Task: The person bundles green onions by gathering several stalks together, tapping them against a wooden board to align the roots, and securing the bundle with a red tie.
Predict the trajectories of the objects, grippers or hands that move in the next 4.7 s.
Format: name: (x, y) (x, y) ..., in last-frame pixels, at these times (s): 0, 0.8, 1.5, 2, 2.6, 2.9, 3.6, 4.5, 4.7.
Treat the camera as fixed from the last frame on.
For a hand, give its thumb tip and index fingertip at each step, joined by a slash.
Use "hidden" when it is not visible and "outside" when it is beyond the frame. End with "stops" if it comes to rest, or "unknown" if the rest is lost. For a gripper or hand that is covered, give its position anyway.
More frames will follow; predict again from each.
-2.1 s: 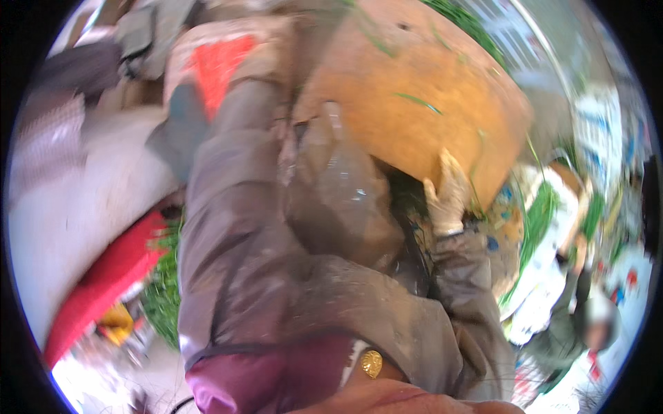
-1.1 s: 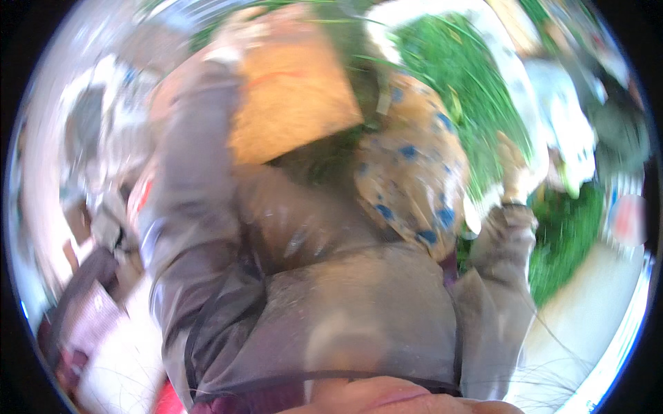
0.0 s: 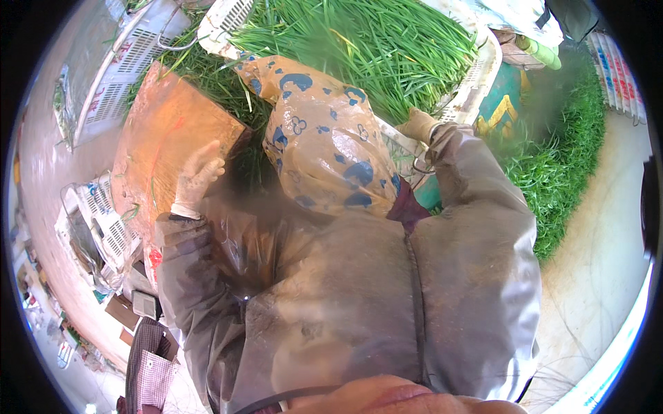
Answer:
bunch of green onions: (388, 101) (392, 86) (426, 8) (211, 201) (194, 204) (222, 232) (198, 263) (153, 237) (157, 235)
left hand: (214, 161)/(214, 143) (214, 157)/(215, 142) (216, 161)/(190, 117) (249, 179)/(253, 136) (243, 177)/(241, 151) (260, 224)/(250, 195) (163, 237)/(148, 209) (112, 224)/(109, 216) (111, 229)/(108, 219)
right hand: (392, 131)/(409, 114) (405, 123)/(410, 108) (507, 43)/(496, 30) (139, 73)/(115, 42) (196, 147)/(193, 159) (189, 60)/(174, 80) (217, 225)/(213, 207) (164, 85)/(157, 82) (139, 113)/(129, 111)

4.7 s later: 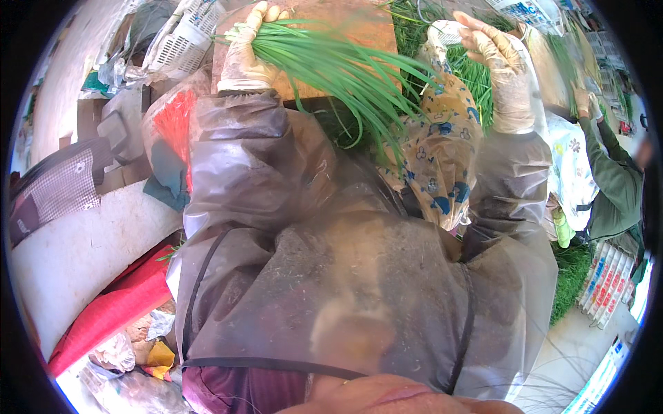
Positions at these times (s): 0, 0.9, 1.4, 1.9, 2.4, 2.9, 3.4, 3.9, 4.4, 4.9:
bunch of green onions: (321, 64) (351, 102) (350, 108) (328, 64) (327, 49) stops
bunch of green onions: hidden hidden hidden hidden hidden hidden (436, 86) (465, 88) (467, 92) (494, 106)
left hand: (253, 15)/(258, 9) (327, 42)/(341, 35) (323, 50)/(330, 40) (317, 34)/(322, 25) (273, 27)/(272, 25) (296, 27)/(305, 23) (330, 36)/(337, 36) (401, 65)/(402, 47) (475, 85)/(465, 58) (494, 89)/(498, 85)
right hand: (477, 36)/(460, 21) (375, 73)/(376, 58) (406, 60)/(410, 55) (311, 96)/(330, 41) (315, 55)/(332, 47) (431, 34)/(431, 25) (429, 97)/(442, 84) (451, 104)/(474, 88) (463, 121)/(484, 96) (487, 90)/(493, 83)

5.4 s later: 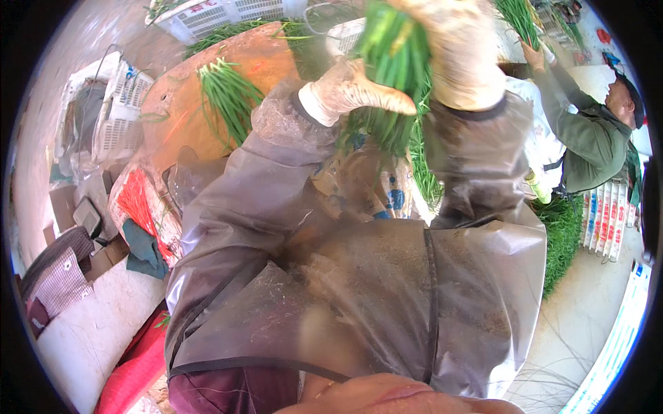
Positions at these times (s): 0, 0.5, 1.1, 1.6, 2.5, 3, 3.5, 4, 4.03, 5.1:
bunch of green onions: (392, 78) (318, 79) (285, 94) (236, 163) (209, 228) (207, 233) (203, 236) (195, 243) stops
left hand: (408, 106)/(416, 62) (294, 60)/(311, 55) (306, 85)/(327, 81) (241, 231)/(278, 163) (224, 288)/(240, 225) (222, 294)/(234, 237) (218, 294)/(225, 239) (212, 299)/(219, 254) (212, 298)/(220, 260) (217, 304)/(221, 252)
right hand: outside (344, 105)/(332, 56) (332, 114)/(333, 98) (312, 68)/(304, 76) (311, 81)/(318, 78) (260, 108)/(271, 102) (250, 129)/(256, 123) (233, 173)/(235, 167) (235, 173)/(238, 168) (204, 175)/(204, 159)

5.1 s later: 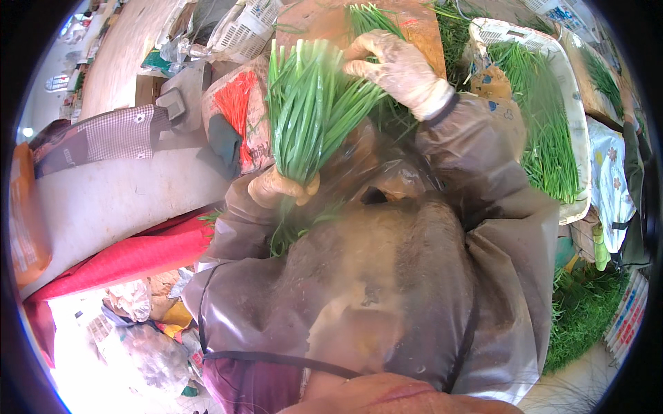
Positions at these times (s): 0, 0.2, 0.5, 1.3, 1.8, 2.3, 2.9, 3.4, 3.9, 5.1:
bunch of green onions: (308, 126) (313, 131) (315, 127) (324, 138) (332, 139) (328, 136) (324, 142) (336, 141) (311, 113) (316, 114)
left hand: (301, 196)/(326, 154) (302, 195)/(325, 155) (301, 194)/(328, 154) (309, 205)/(324, 178) (316, 203)/(330, 181) (314, 204)/(329, 177) (306, 210)/(314, 194) (316, 198)/(322, 173) (265, 139)/(282, 91) (277, 128)/(287, 89)
right hand: (357, 67)/(360, 57) (380, 52)/(389, 50) (372, 65)/(372, 54) (413, 55)/(406, 47) (384, 83)/(380, 83) (411, 69)/(405, 60) (477, 47)/(478, 46) (441, 53)/(445, 50) (418, 59)/(412, 43) (362, 109)/(351, 93)

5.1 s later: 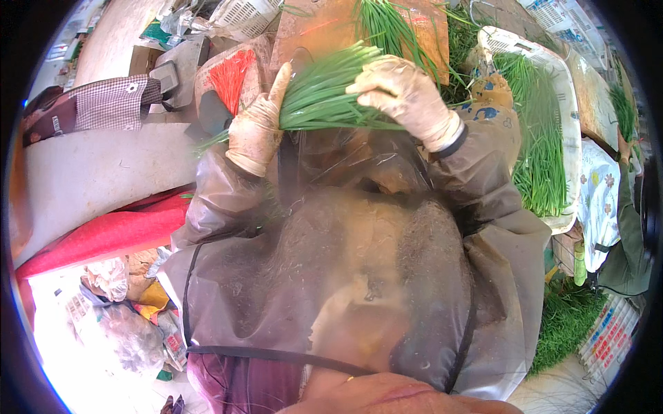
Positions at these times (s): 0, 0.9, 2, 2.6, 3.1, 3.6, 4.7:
bunch of green onions: (388, 31) (388, 31) (388, 31) (388, 31) (388, 31) (388, 31) (371, 29)
bunch of green onions: (316, 98) (408, 30) (415, 114) (408, 116) (384, 66) (380, 67) (367, 37)
left hand: (274, 109)/(290, 70) (384, 91)/(360, 39) (393, 53)/(446, 57) (397, 55)/(418, 43) (355, 12)/outside (355, 24)/(354, 21) (380, 28)/(342, 21)
right hand: (366, 99)/(357, 81) (379, 50)/(373, 35) (469, 85)/(461, 62) (417, 26)/(403, 9) (429, 21)/outside (372, 78)/(387, 56) (376, 42)/(376, 42)

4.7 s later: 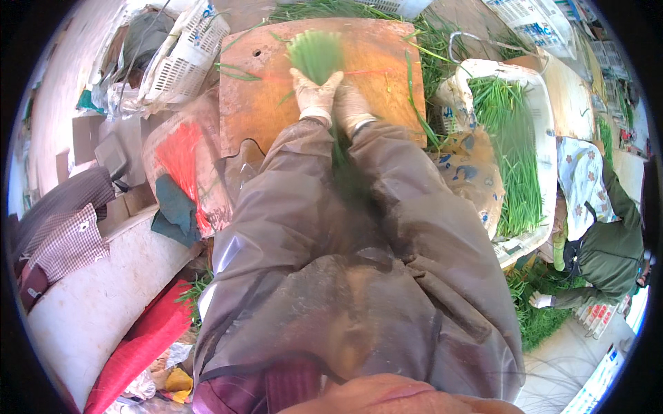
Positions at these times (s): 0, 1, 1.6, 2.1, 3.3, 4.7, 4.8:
bunch of green onions: (329, 88) (312, 107) (317, 90) stops
bunch of green onions: (321, 83) (296, 106) (311, 92) stops
bunch of green onions: hidden (472, 110) (487, 123) (480, 121) (460, 142) (379, 201) (371, 206)
left hand: (337, 74)/(289, 69) (308, 85)/(273, 69) (481, 130)/(468, 83) (497, 119)/(501, 103) (418, 82)/(458, 88) (381, 263)/(406, 206) (377, 268)/(398, 207)
right hand: (333, 89)/(332, 86) (464, 117)/(496, 111) (480, 133)/(497, 125) (465, 144)/(483, 121) (463, 167)/(479, 126) (489, 75)/(481, 69) (473, 83)/(482, 73)

